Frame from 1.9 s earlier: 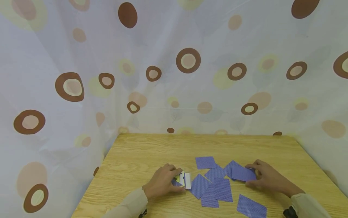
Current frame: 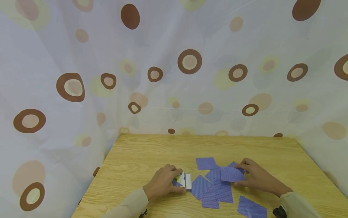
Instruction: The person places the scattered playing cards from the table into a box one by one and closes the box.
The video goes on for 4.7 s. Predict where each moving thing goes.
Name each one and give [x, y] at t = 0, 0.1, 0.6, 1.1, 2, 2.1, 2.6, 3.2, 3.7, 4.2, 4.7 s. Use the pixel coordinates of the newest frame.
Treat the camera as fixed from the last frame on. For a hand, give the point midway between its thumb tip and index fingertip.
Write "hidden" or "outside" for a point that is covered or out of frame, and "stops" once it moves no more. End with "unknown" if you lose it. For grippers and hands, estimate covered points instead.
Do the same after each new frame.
blue-backed playing card: [233, 174] [232, 174] [228, 175] [223, 175] [214, 176] [213, 176] [210, 176] [207, 177] [203, 178] [202, 176] [199, 178]
right hand: [235, 173] [234, 172] [230, 173] [225, 173] [217, 174] [216, 174] [213, 174] [209, 174] [207, 176] [206, 174] [203, 175]

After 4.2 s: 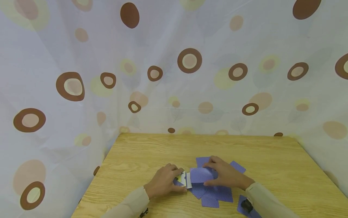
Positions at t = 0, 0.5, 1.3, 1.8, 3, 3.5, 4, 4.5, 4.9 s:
blue-backed playing card: [202, 176] [199, 177] [197, 178] [196, 178] [192, 180] [190, 180] [188, 180] [187, 180] hidden
right hand: [206, 173] [203, 174] [201, 175] [199, 176] [191, 178] [193, 177] [191, 179] [191, 180] [200, 176]

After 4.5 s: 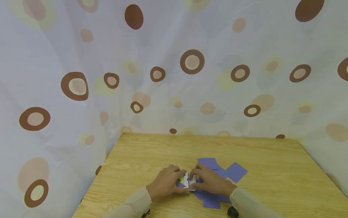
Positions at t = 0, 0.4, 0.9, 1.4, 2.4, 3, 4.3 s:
blue-backed playing card: [250, 210] [250, 210] [250, 210] [250, 210] [255, 214] [254, 204] [247, 193]
right hand: [193, 180] [202, 176] [220, 181] [235, 189] [260, 209] [256, 202] [249, 193]

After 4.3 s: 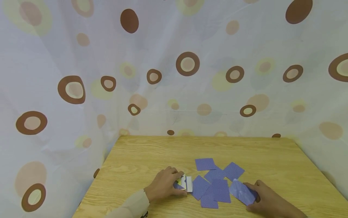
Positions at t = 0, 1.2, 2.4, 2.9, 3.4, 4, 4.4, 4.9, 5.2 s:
blue-backed playing card: [243, 192] [235, 181] [225, 180] [220, 180] [217, 181] [212, 180] [208, 180] [204, 182] [204, 182]
right hand: [246, 192] [242, 182] [232, 181] [227, 180] [224, 180] [219, 179] [216, 179] [211, 180] [211, 181]

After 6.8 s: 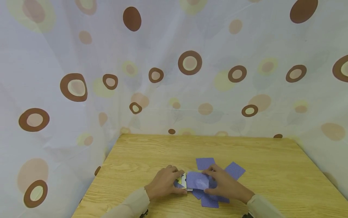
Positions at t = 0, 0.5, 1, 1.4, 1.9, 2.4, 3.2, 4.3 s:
blue-backed playing card: [198, 181] [196, 182] [193, 181] [191, 181] [190, 181] [189, 181] [188, 181] hidden
right hand: [206, 179] [202, 179] [196, 177] [193, 178] [194, 183] [193, 184] [192, 183] [231, 167]

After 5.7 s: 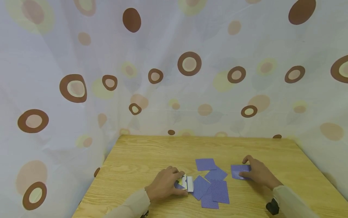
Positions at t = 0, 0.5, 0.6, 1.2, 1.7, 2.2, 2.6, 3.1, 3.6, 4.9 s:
blue-backed playing card: [241, 172] [238, 171] [238, 171] [239, 170] [240, 171] [239, 168] [236, 168] [234, 169] [231, 170] [224, 174]
right hand: [242, 167] [241, 170] [242, 170] [243, 169] [243, 171] [242, 167] [239, 168] [237, 169] [235, 170] [227, 173]

